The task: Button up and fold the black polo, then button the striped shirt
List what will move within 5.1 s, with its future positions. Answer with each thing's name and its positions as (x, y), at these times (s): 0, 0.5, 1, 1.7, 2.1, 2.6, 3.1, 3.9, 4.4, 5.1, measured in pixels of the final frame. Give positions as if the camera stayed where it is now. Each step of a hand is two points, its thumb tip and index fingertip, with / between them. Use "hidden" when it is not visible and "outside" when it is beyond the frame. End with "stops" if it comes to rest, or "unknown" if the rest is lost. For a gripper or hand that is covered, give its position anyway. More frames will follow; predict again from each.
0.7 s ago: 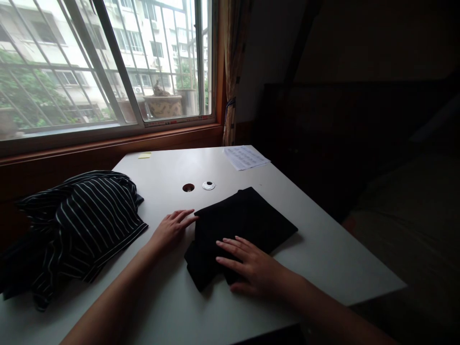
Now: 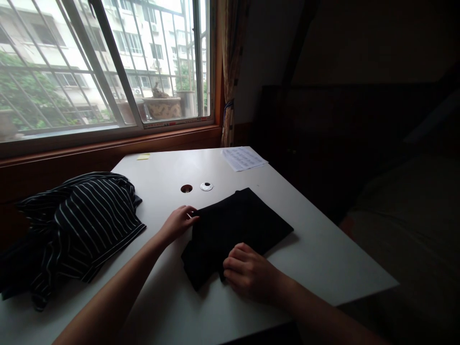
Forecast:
black polo shirt: (234, 231) (233, 232) (233, 231) (227, 233) (222, 241) stops
left hand: (198, 217)/(198, 214) (196, 215)/(196, 215) (194, 212)/(194, 214) (182, 208)/(180, 206) (173, 221)/(172, 219) (173, 220)/(174, 217) (211, 233)/(214, 217) (209, 232)/(209, 213) stops
right hand: (229, 277)/(231, 279) (231, 278)/(230, 275) (237, 276)/(236, 276) (226, 278)/(223, 276) (207, 308)/(209, 303) (207, 311)/(211, 308) (220, 263)/(214, 234) (228, 235)/(223, 218) (231, 202)/(231, 191) (255, 200)/(255, 193)

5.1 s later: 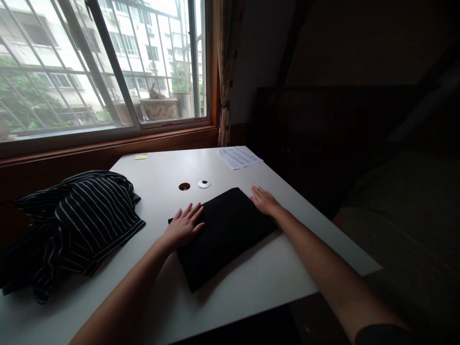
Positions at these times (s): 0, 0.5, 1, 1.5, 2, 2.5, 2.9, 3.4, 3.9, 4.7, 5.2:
black polo shirt: (219, 234) (220, 233) (220, 233) (220, 233) (225, 235) (241, 233) (244, 232) (244, 233) (244, 233) (240, 249) (239, 250)
left hand: (205, 224)/(205, 208) (204, 224)/(204, 208) (203, 223)/(204, 208) (199, 219)/(203, 208) (198, 219)/(204, 214) (209, 233)/(217, 231) (218, 240)/(217, 247) (210, 239)/(224, 234) (216, 240)/(222, 239) (192, 205)/(197, 201) (195, 201)/(201, 200)
right hand: (251, 196)/(250, 189) (263, 205)/(258, 200) (270, 225)/(265, 213) (270, 222)/(272, 222) (270, 215)/(270, 212) (258, 192)/(255, 191) (241, 185)/(238, 186) (241, 192)/(239, 186) (252, 208)/(252, 201) (246, 194)/(244, 191) (243, 191)/(239, 190)

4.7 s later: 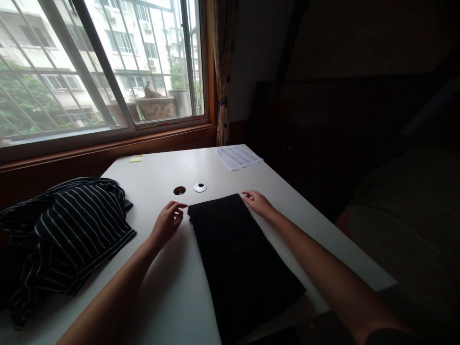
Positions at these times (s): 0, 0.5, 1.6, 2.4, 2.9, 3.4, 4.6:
black polo shirt: (237, 261) (236, 260) (235, 260) (236, 261) (235, 261) (251, 244) (283, 218)
left hand: (185, 213)/(190, 209) (189, 207)/(195, 206) (185, 212)/(195, 205) (201, 229)/(206, 209) (186, 212)/(187, 199) (187, 213)/(187, 200) (187, 214)/(190, 204)
right hand: (244, 198)/(242, 194) (241, 195)/(237, 193) (244, 190)/(239, 187) (232, 203)/(232, 193) (200, 247)/(200, 224) (225, 232)/(220, 215) (252, 231)/(251, 213)

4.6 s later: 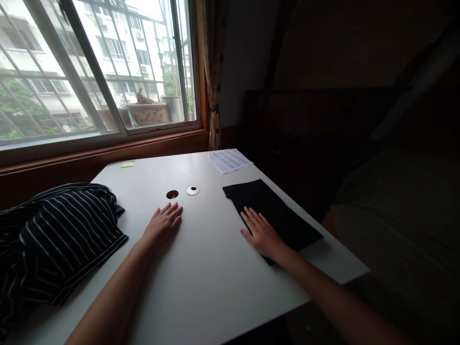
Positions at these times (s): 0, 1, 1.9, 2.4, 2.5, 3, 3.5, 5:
black polo shirt: (270, 217) (270, 208) (267, 212) (269, 213) (269, 214) (268, 213) (271, 214) (280, 212)
right hand: (242, 231)/(241, 214) (248, 219)/(243, 208) (270, 209)/(265, 200) (287, 217)/(293, 210) (288, 219)/(295, 213) (272, 209)/(269, 201) (281, 206)/(278, 199) (252, 211)/(252, 199)

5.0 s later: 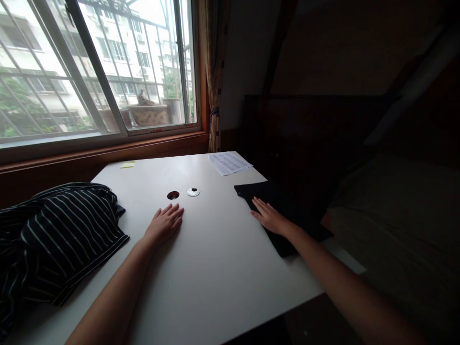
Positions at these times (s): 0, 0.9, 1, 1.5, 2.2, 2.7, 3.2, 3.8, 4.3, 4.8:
right hand: (252, 212)/(252, 200) (236, 201)/(234, 195) (246, 196)/(245, 190) (269, 198)/(275, 191) (238, 203)/(239, 193) (235, 201)/(236, 192) (235, 200)/(236, 192) (235, 199)/(236, 192) (236, 198)/(236, 190) (254, 187)/(256, 183)

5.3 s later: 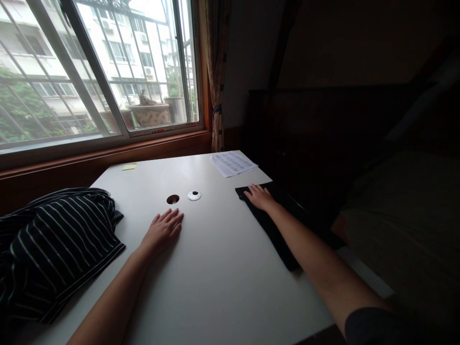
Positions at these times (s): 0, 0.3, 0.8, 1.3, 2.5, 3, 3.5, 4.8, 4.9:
right hand: (245, 192)/(249, 186) (237, 197)/(239, 189) (284, 211)/(284, 201) (288, 217)/(289, 205) (286, 219)/(292, 208) (287, 226)/(292, 213) (295, 234)/(307, 220) stops

